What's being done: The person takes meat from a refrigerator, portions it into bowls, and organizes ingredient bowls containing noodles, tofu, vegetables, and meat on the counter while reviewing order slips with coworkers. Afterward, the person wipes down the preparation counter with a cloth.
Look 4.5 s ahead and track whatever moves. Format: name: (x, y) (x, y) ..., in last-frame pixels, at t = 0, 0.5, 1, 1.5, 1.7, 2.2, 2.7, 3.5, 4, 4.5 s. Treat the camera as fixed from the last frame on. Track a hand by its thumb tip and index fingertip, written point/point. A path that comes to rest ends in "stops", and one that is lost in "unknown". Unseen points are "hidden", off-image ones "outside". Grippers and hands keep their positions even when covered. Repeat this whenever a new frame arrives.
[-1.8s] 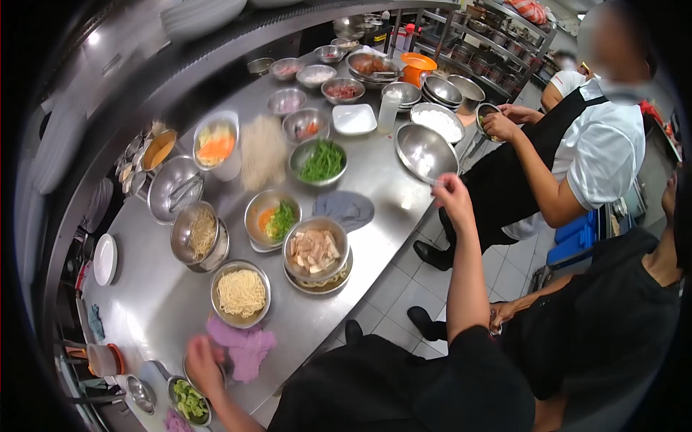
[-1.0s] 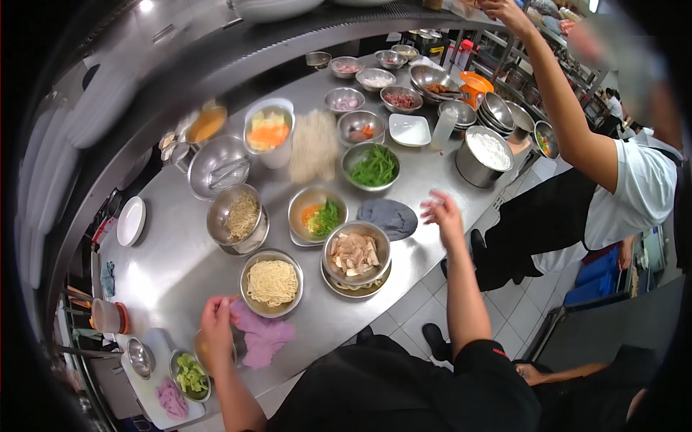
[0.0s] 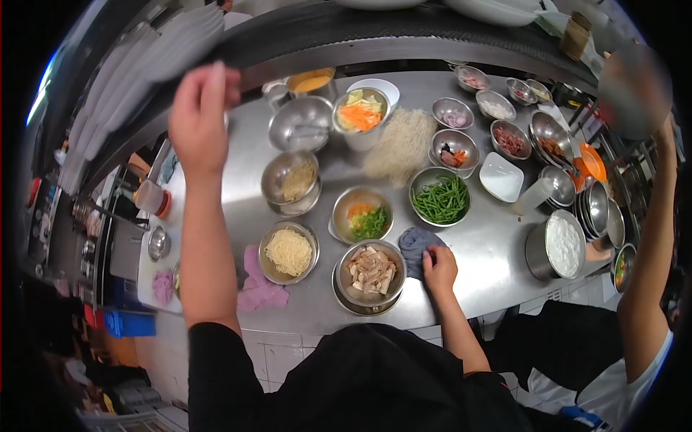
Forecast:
steel bowl of green beans: (439, 197) (439, 197) (439, 197) (439, 197) (439, 197) (439, 197) (439, 197) (439, 198) (474, 222) (473, 228)
left hand: (224, 70)/(234, 75) (251, 39)/(246, 44) (251, 40)/(244, 44) (255, 37)/(251, 37) (255, 36)/(253, 37) (257, 35)/(254, 36) (254, 37)/(250, 37) (245, 41)/(241, 38) (255, 41)/(248, 41) (357, 83)/(356, 79)
right hand: (431, 248)/(435, 245) (432, 250)/(437, 252) (563, 183)/(560, 175) (635, 62)/(627, 52) unknown

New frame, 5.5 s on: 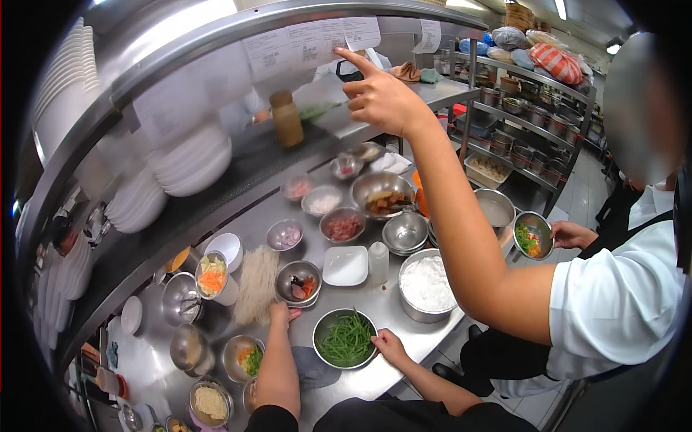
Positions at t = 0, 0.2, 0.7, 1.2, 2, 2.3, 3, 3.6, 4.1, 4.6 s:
steel bowl of green beans: (345, 338) (345, 339) (344, 340) (345, 339) (345, 339) (345, 339) (345, 338) (345, 338) (346, 338) (276, 309)
steel bowl of carrot and ham slices: (298, 283) (298, 291) (296, 299) (297, 298) (297, 298) (297, 299) (298, 299) (298, 299) (290, 296) (200, 314)
left hand: (284, 300)/(282, 294) (285, 304)/(285, 300) (285, 317)/(282, 310) (285, 317)/(283, 309) (284, 314)/(283, 309) (284, 315)/(284, 309) (284, 317)/(283, 309) (285, 317)/(284, 310) (279, 314)/(278, 307) (186, 334)/(188, 330)
right hand: (372, 334)/(375, 338) (372, 335)/(375, 339) (372, 335)/(376, 341) (372, 336)/(375, 340) (372, 336)/(374, 339) (372, 336)/(374, 338) (372, 335)/(374, 339) (372, 335)/(374, 339) (373, 335)/(378, 340) (293, 315)/(301, 321)

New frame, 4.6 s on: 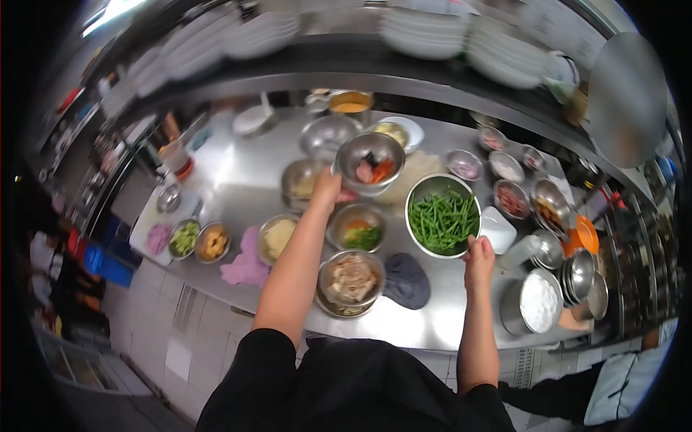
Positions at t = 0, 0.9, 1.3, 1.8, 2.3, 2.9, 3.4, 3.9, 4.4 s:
steel bowl of green beans: (442, 216) (267, 167) (277, 135) stops
steel bowl of carrot and ham slices: (370, 163) (227, 165) (242, 152) stops
left hand: (342, 168)/(345, 167) (215, 173)/(218, 176) (225, 165)/(226, 164) (178, 192)/(184, 189) (221, 190)/(229, 188) (288, 211)/(295, 210) (263, 186)/(274, 186) (274, 53)/(274, 54) (290, 36)/(277, 56)
right hand: (470, 234)/(471, 243) (264, 166)/(267, 169) (261, 181)/(260, 178) (276, 243)/(275, 246) (353, 261)/(352, 257) (432, 280)/(429, 277) (420, 312)/(420, 309) (416, 299)/(416, 297) (485, 182)/(481, 178)

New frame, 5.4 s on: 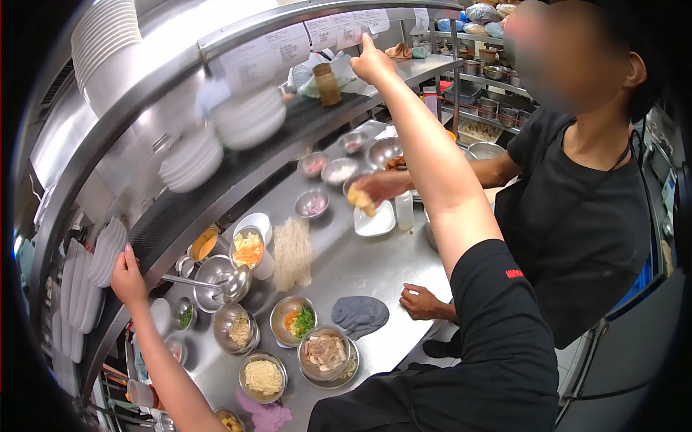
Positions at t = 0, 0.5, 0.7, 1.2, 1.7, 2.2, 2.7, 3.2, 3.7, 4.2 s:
blue-grey cloth: (360, 315) (360, 315) (360, 315) (360, 315) (360, 315) (360, 315) (360, 315) (360, 315) (362, 321) (380, 336)
left hand: (127, 243)/(132, 259) (126, 243)/(132, 261) (126, 243)/(132, 259) (127, 244)/(133, 259) (127, 244)/(133, 261) (117, 265)/(126, 264) (259, 410)/(256, 388) outside/(299, 427) outside outside
right hand: (354, 56)/(369, 31) (357, 58)/(369, 33) (360, 60)/(368, 33) (357, 56)/(368, 36) (350, 271)/(349, 272) (361, 294)/(363, 299) (357, 295)/(362, 298) (358, 298)/(364, 300) (366, 314)/(368, 313) (386, 326)/(387, 325)

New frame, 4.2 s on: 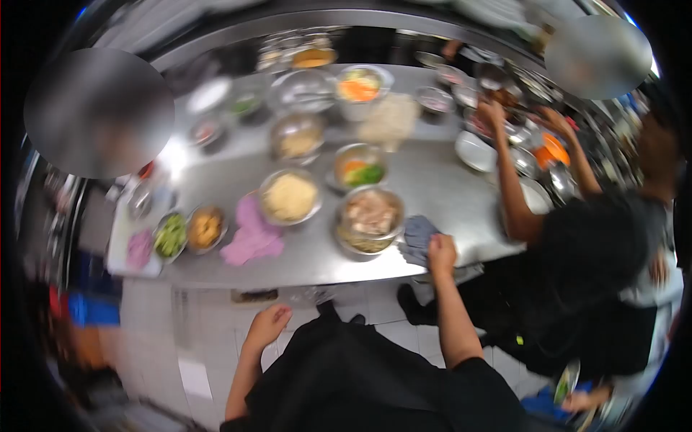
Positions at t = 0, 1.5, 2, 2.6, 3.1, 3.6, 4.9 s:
steel bowl with sauce residue: (140, 201) (161, 205) (204, 265) (182, 241) (183, 243) (182, 244) (138, 205)
left hand: (290, 311)/(288, 308) (144, 205)/(141, 211) (185, 253)/(182, 256) (164, 235)/(160, 240) (166, 236)/(162, 241) (164, 237)/(160, 242) (127, 202)/(128, 207)
right hand: (435, 235)/(436, 235) (308, 313)/(310, 312) (266, 298)/(268, 295) (290, 316)/(293, 314) (303, 362)/(304, 365) (302, 344)/(305, 345) (293, 344)/(297, 344)

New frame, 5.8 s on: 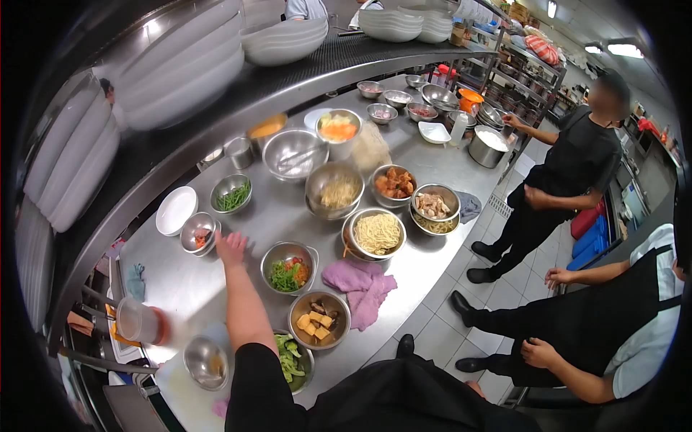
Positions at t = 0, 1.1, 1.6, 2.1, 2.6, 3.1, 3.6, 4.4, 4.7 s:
left hand: (215, 227)/(225, 233) (307, 145)/(301, 138) (342, 70)/(321, 72) (319, 62)/(295, 74) (316, 62)/(292, 71) (323, 64)/(305, 74) stops
right hand: (460, 383)/(461, 384) (477, 286)/(475, 286) (499, 195)/(495, 196) (513, 112)/(507, 111) (503, 47)/(498, 45) (491, 28)/(489, 20) (489, 24)/(494, 17) (487, 22)/(481, 21) (485, 20)/(480, 20)

